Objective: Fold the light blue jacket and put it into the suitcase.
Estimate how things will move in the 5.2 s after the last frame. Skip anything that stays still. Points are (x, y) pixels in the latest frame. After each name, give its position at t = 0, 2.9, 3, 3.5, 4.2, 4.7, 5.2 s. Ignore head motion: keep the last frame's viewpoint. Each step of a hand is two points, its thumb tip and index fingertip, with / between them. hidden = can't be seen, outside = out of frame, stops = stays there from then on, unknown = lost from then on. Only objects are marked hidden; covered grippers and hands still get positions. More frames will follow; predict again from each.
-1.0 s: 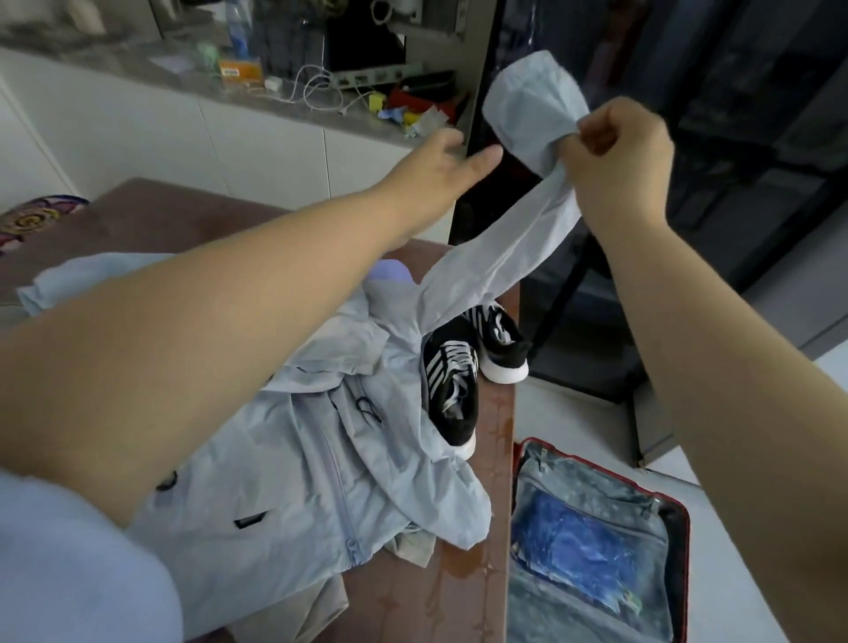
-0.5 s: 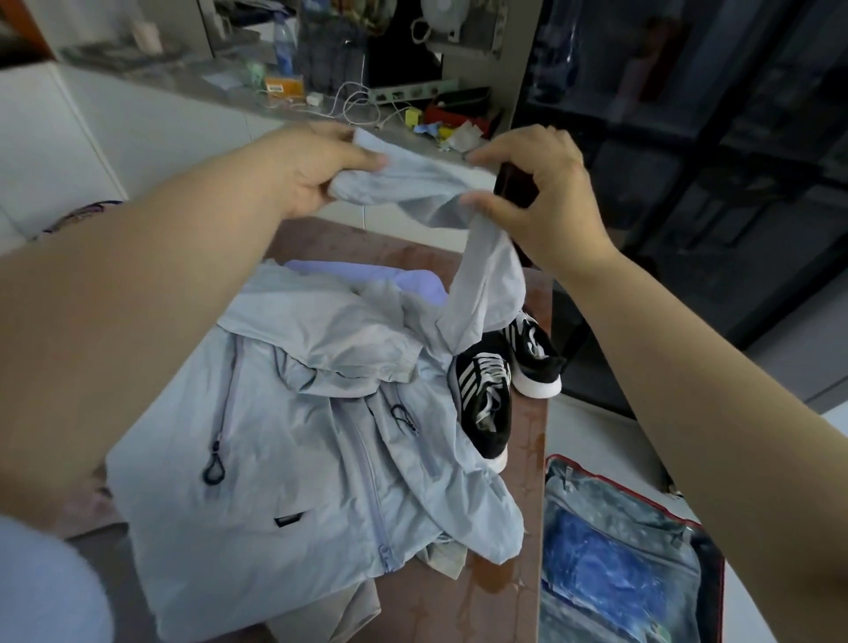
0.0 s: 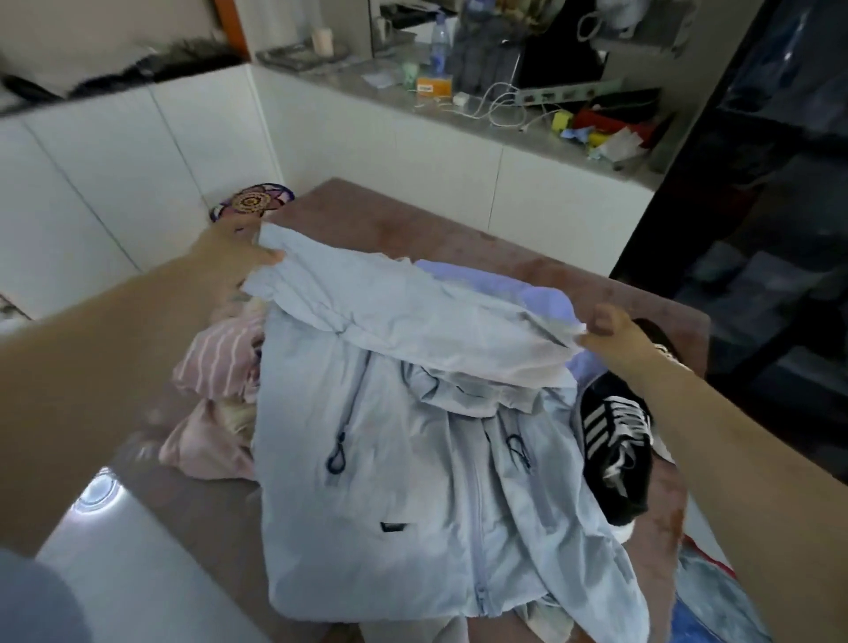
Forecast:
light blue jacket: (417, 444) (412, 453) (415, 453) (417, 478) (409, 471) (413, 475) (383, 474)
left hand: (296, 248)/(297, 233) (255, 380)/(281, 352) (260, 383)/(298, 369) (260, 487)/(293, 488) (261, 535)/(345, 440) (332, 412)/(352, 355) (285, 368)/(283, 341)
right hand: (571, 337)/(595, 311) (675, 470)/(639, 441) (697, 464)/(681, 458) (607, 616)/(588, 554) (418, 571)/(468, 485) (521, 458)/(571, 426) (207, 499)/(279, 439)

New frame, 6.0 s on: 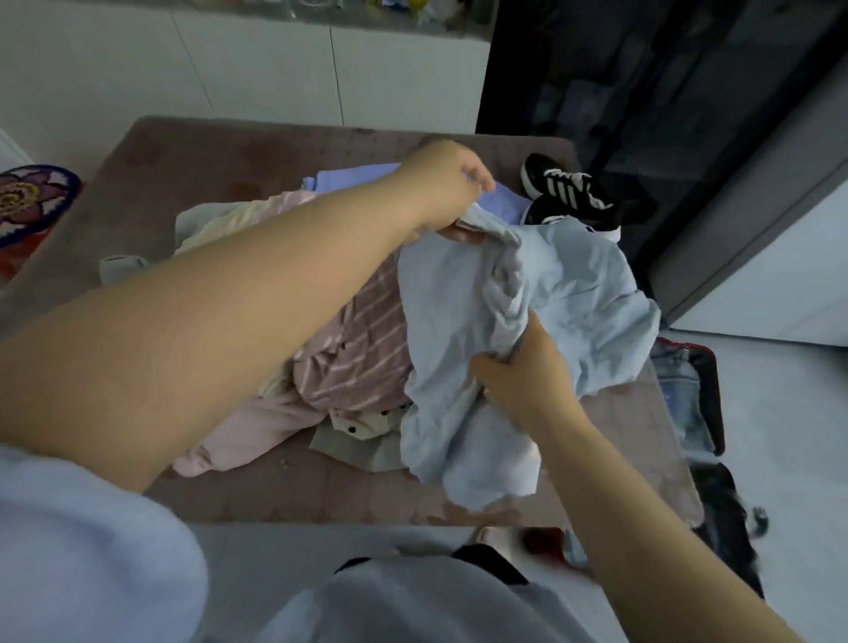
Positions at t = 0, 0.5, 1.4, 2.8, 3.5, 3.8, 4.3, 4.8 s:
light blue jacket: (510, 331) (556, 293) (559, 295) (562, 293) (567, 292) (543, 305) (548, 324) (550, 392)
left hand: (467, 185)/(491, 190) (559, 155)/(546, 117) (517, 263)/(511, 236) (532, 306)/(529, 282) (536, 268)/(539, 230) (496, 246)/(483, 217) (492, 256)/(446, 249) (484, 374)/(429, 376)
right hand: (475, 349)/(488, 310) (618, 292)/(629, 263) (648, 336)/(644, 334) (592, 307)/(589, 316) (561, 332)/(555, 275) (588, 302)/(612, 256) (616, 334)/(612, 345) (622, 348)/(639, 320)

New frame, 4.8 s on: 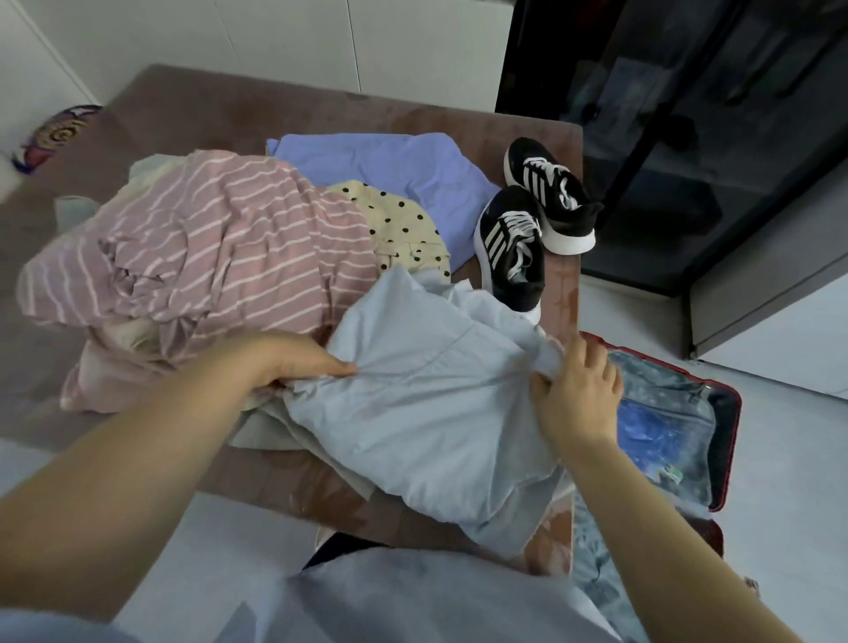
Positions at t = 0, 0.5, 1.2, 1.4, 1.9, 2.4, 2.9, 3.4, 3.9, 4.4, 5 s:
light blue jacket: (437, 404) (437, 407) (461, 409) (468, 412) (532, 420) (522, 454) (504, 467) (504, 463) (584, 573) outside (579, 516)
left hand: (362, 371)/(325, 361) (361, 358)/(343, 352) (379, 349)/(363, 351) (389, 371)/(384, 352) (592, 539)/(600, 500) (569, 534)/(537, 443) (532, 519)/(456, 439) (498, 530)/(437, 501) (568, 591)/(528, 548) (665, 601)/(639, 581) (566, 484)/(561, 477)
right hand: (532, 372)/(565, 345) (433, 389)/(467, 339) (310, 431)/(386, 373) (352, 429)/(408, 387) (572, 427)/(568, 445) (605, 422)/(669, 396) (526, 412)/(520, 372) (545, 442)/(580, 378) (670, 614)/(671, 591) outside (622, 525)/(629, 524)

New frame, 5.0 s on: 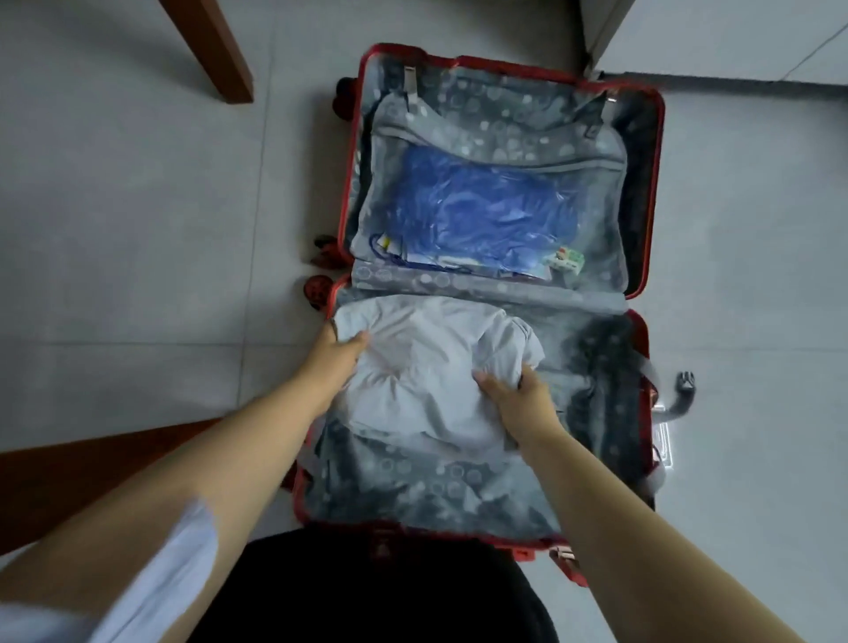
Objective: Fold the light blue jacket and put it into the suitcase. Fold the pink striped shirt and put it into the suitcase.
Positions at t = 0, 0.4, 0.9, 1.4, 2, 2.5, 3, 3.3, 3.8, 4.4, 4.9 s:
light blue jacket: (431, 371) (422, 353) (430, 361) (430, 361) (430, 361) hidden hidden hidden hidden hidden hidden
left hand: (365, 329)/(363, 319) (392, 360)/(392, 331) (380, 373)/(383, 336) unknown
right hand: (473, 368)/(495, 361) (443, 353)/(469, 320) (423, 393)/(439, 344) unknown

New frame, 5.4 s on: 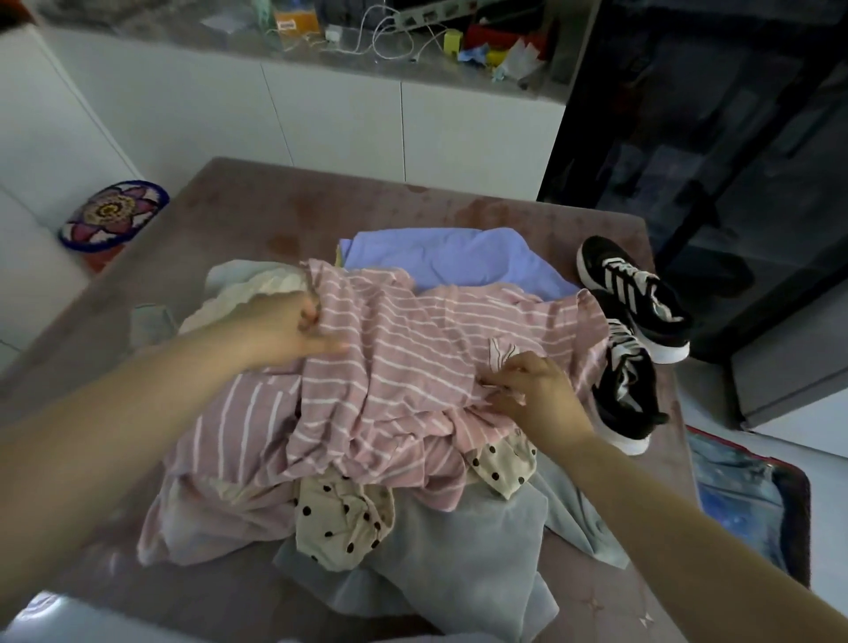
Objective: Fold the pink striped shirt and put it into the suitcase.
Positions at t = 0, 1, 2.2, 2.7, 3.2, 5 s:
pink striped shirt: (398, 378) (386, 349) (453, 422) (441, 449) (440, 443) (454, 439)
left hand: (368, 342)/(319, 336) (308, 329)/(284, 290) (348, 452)/(345, 422) (304, 404)/(289, 397) (319, 242)/(311, 259) (352, 251)/(337, 257)
right hand: (489, 399)/(480, 376) (463, 389)/(498, 427) (705, 524)/(695, 543) (575, 422)/(586, 443) (515, 342)/(522, 328) (581, 266)/(583, 281)

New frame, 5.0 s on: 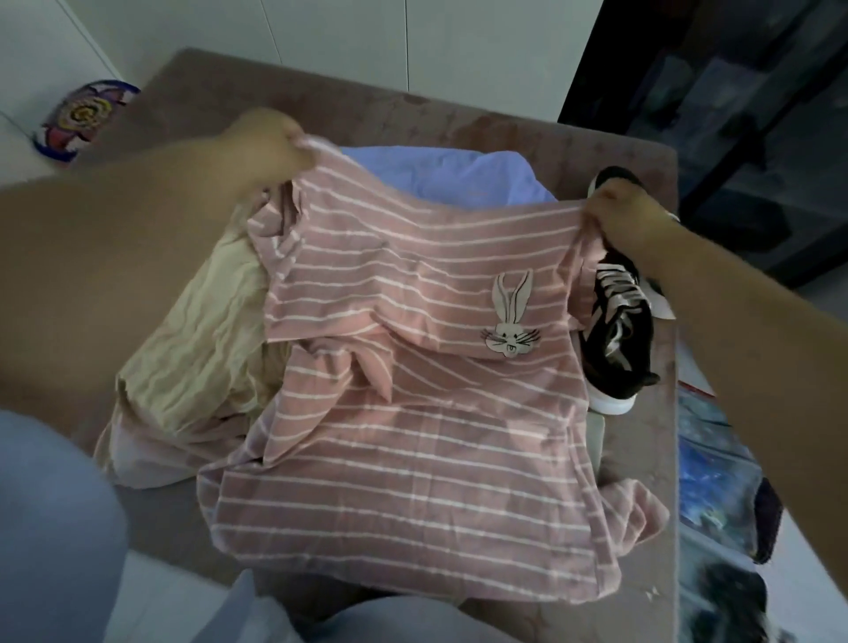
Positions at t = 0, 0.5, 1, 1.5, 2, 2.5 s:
pink striped shirt: (424, 384) (433, 382) (443, 380) (436, 395) (429, 407) (449, 387)

